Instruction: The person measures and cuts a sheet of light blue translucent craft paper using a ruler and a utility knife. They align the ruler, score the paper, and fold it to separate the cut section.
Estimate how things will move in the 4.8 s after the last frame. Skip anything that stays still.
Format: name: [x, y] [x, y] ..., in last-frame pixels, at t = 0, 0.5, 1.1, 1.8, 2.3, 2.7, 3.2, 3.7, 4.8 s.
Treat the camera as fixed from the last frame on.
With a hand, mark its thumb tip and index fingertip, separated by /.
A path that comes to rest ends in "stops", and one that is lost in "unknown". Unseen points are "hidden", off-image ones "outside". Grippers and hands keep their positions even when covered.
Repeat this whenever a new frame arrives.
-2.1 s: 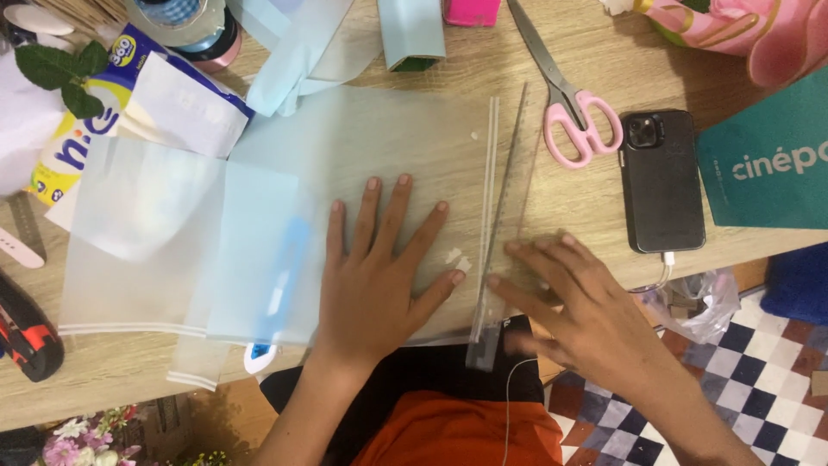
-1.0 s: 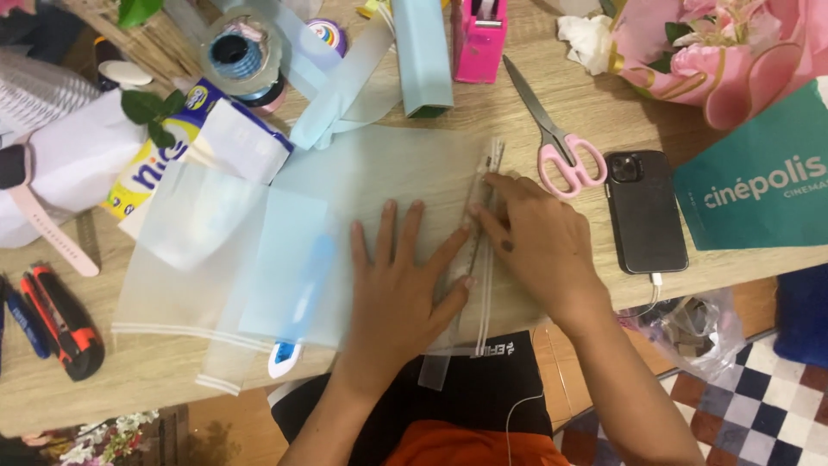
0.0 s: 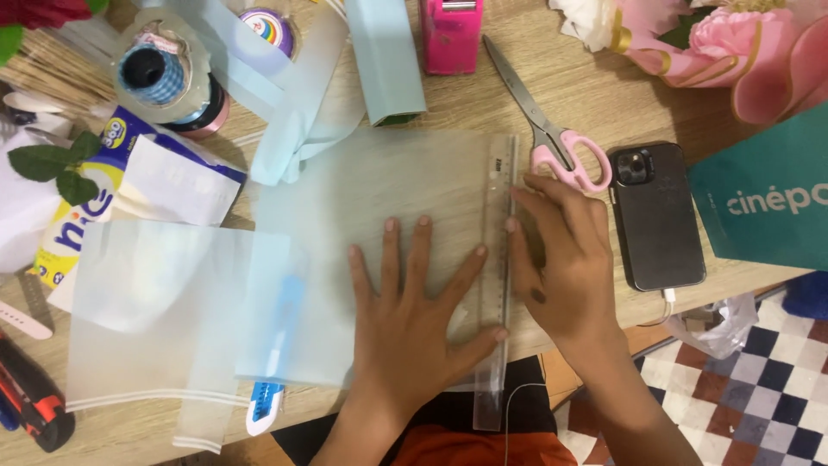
clear plastic ruler: [495, 278] [455, 294] [452, 299] [456, 301] [458, 298] [460, 299] [478, 293] stops
left hand: [506, 328]/[485, 249] [471, 338]/[437, 268] [470, 340]/[435, 269] [472, 339]/[441, 267] [470, 338]/[440, 267] [472, 341]/[448, 265] [477, 334]/[465, 265] stops
right hand: [516, 218]/[516, 188] [472, 195]/[483, 158] [465, 217]/[482, 200] [485, 196]/[519, 161] [458, 228]/[466, 191] [501, 218]/[563, 143] [488, 237]/[490, 187] [493, 233]/[496, 185] [494, 230]/[499, 185]

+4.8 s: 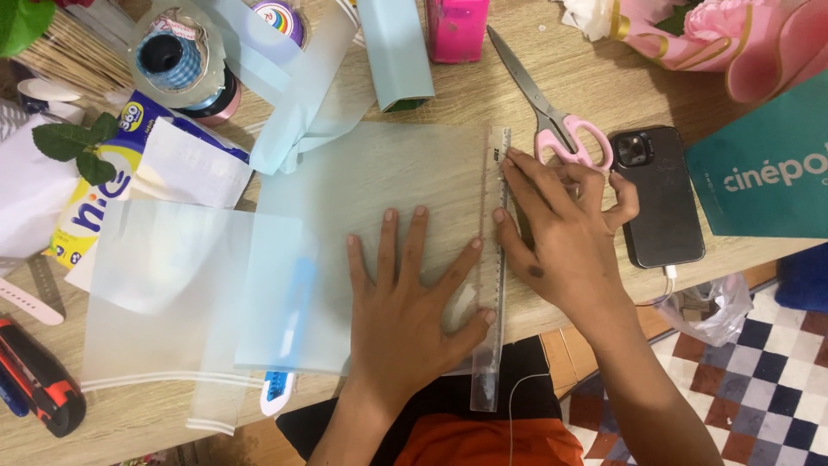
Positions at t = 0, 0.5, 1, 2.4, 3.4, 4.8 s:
left hand: [489, 307]/[479, 242] [488, 307]/[480, 242] [493, 310]/[480, 243] [508, 339]/[479, 247] [257, 360]/[258, 342] [192, 417]/[248, 389]
right hand: [502, 208]/[506, 165] [501, 211]/[505, 165] [506, 224]/[507, 168] [493, 316]/[497, 184] [491, 310]/[497, 182] [492, 319]/[504, 224]

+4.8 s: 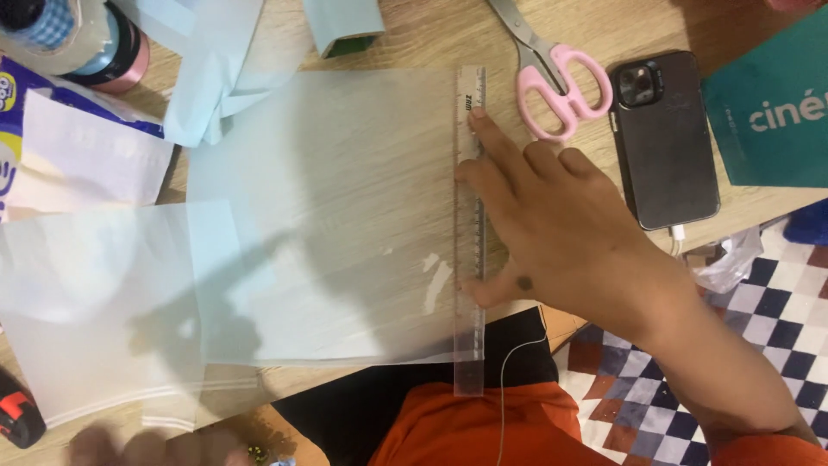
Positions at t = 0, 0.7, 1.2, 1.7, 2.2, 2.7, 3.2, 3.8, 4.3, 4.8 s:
blue and white utility knife: hidden [295, 322] [321, 319] [323, 310] [326, 314] [321, 321] [298, 318] [319, 327] [325, 325] [372, 330]
left hand: [107, 451]/[175, 410] [206, 348]/[249, 297] [280, 330]/[328, 312] [316, 343]/[331, 313] [331, 345]/[342, 318] [305, 347]/[334, 306] [341, 309]/[315, 306] [391, 303]/[360, 306] [400, 303]/[367, 300] [450, 306]/[413, 298]
right hand: [470, 296]/[479, 187] [467, 319]/[474, 182] [472, 313]/[470, 179] [471, 310]/[472, 176] [463, 309]/[472, 176] [465, 306]/[474, 178] [464, 305]/[471, 177] [471, 323]/[470, 180] [467, 321]/[473, 176] [481, 323]/[475, 176]

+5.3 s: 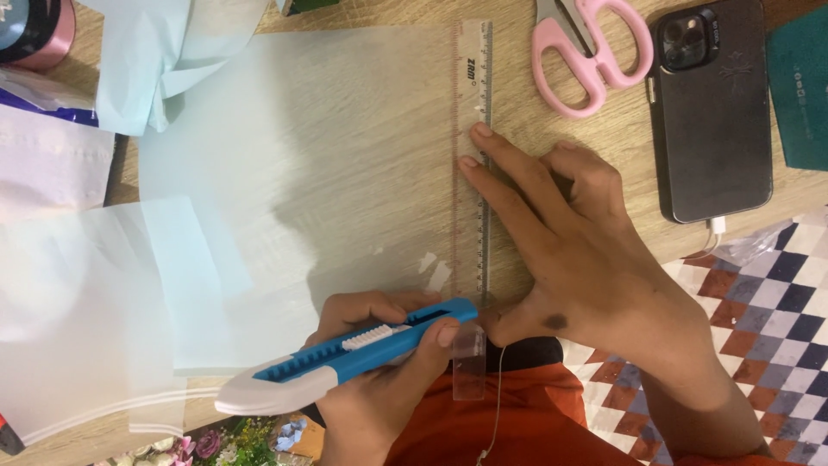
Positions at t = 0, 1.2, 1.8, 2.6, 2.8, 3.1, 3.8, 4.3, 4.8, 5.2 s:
clear plastic ruler: [471, 211] [473, 212] [471, 211] [472, 210] [470, 210] [470, 210] [472, 210] [471, 210] [474, 212] [504, 187]
blue and white utility knife: [356, 353] [362, 366] [355, 365] [360, 373] [361, 373] [361, 371] [361, 370] [349, 347] [290, 368] [284, 355]
left hand: [445, 323]/[405, 315] [455, 330]/[407, 322] [447, 333]/[401, 326] [453, 333]/[404, 330] [455, 330]/[405, 328] [455, 329]/[407, 328] [455, 329]/[410, 326] [435, 314]/[399, 320] [360, 336]/[313, 323] [343, 325]/[312, 313]
right hand: [489, 322]/[473, 165] [486, 348]/[473, 167] [482, 344]/[470, 166] [490, 340]/[471, 165] [484, 339]/[470, 165] [485, 336]/[471, 165] [488, 338]/[471, 165] [483, 346]/[469, 167] [470, 323]/[468, 164] [542, 305]/[496, 207]

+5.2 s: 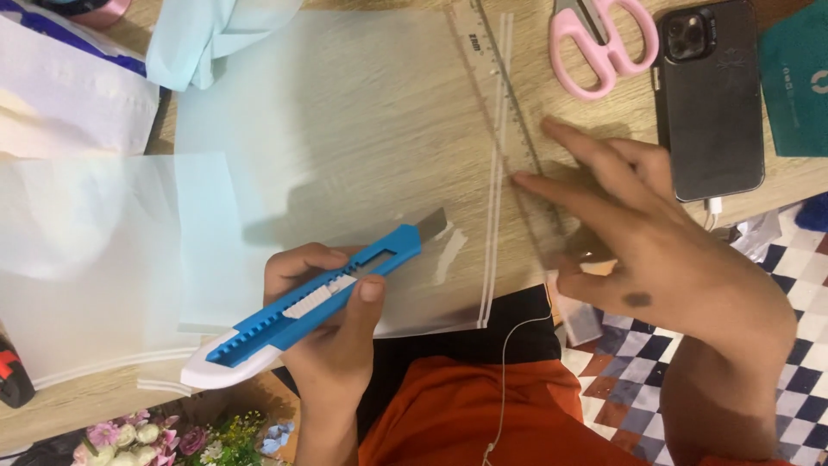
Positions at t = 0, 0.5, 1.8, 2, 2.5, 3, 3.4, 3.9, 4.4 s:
clear plastic ruler: [523, 163] [547, 171] [465, 205] [426, 197] [424, 170] [427, 161] stops
blue and white utility knife: [314, 300] [332, 305] [266, 344] [276, 323] [292, 297] [290, 283] [290, 276] stops
large light blue translucent paper sheet: [336, 172] [336, 172] [429, 275] [422, 276] [453, 269] [449, 265] stops
left hand: [371, 276]/[341, 266] [379, 274]/[345, 263] [326, 312]/[291, 332] [323, 305]/[299, 312] [315, 285]/[311, 291] [311, 269]/[306, 261] [314, 262]/[309, 264] [321, 264]/[313, 264] [326, 265]/[317, 261]
right hand: [554, 276]/[515, 181] [598, 274]/[622, 239] [610, 174]/[629, 163] [531, 158]/[570, 141] [509, 219]/[532, 136] [402, 254]/[389, 187] [405, 248]/[395, 183] stops

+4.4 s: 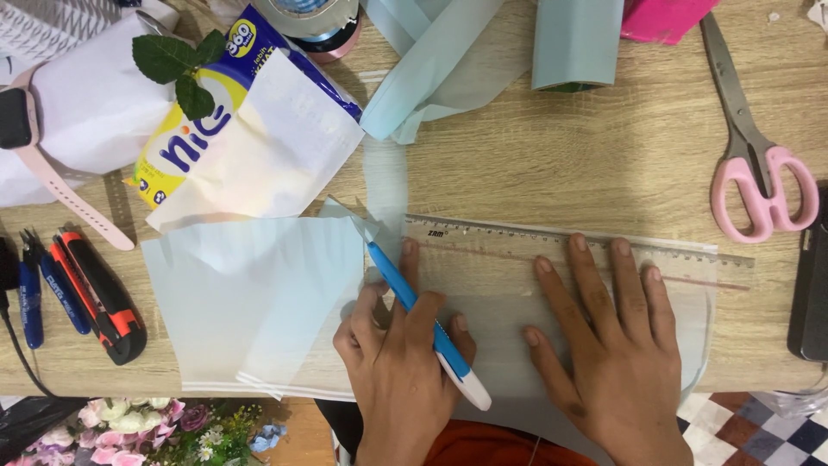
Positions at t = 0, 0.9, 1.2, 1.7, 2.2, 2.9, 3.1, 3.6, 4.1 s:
blue and white utility knife: [422, 320] [418, 326] [418, 321] [413, 312] [416, 312] [402, 312] [401, 308] [388, 303] [395, 330]
large light blue translucent paper sheet: [546, 342] [548, 332] [550, 312] [547, 306] [548, 309] [550, 317] [552, 313] [551, 323] [585, 316]
left hand: [454, 320]/[443, 312] [451, 317]/[438, 304] [452, 301]/[438, 296] [449, 300]/[437, 292] [452, 297]/[435, 290] [441, 306]/[421, 302] [448, 307]/[426, 297] [435, 316]/[420, 307] [366, 355]/[383, 331]
right hand: [528, 326]/[541, 261] [528, 325]/[550, 265] [523, 320]/[549, 265] [521, 319]/[549, 264] [525, 323]/[549, 267] [524, 319]/[547, 264] [530, 314]/[548, 261] [533, 317]/[553, 257] [547, 316]/[561, 262]

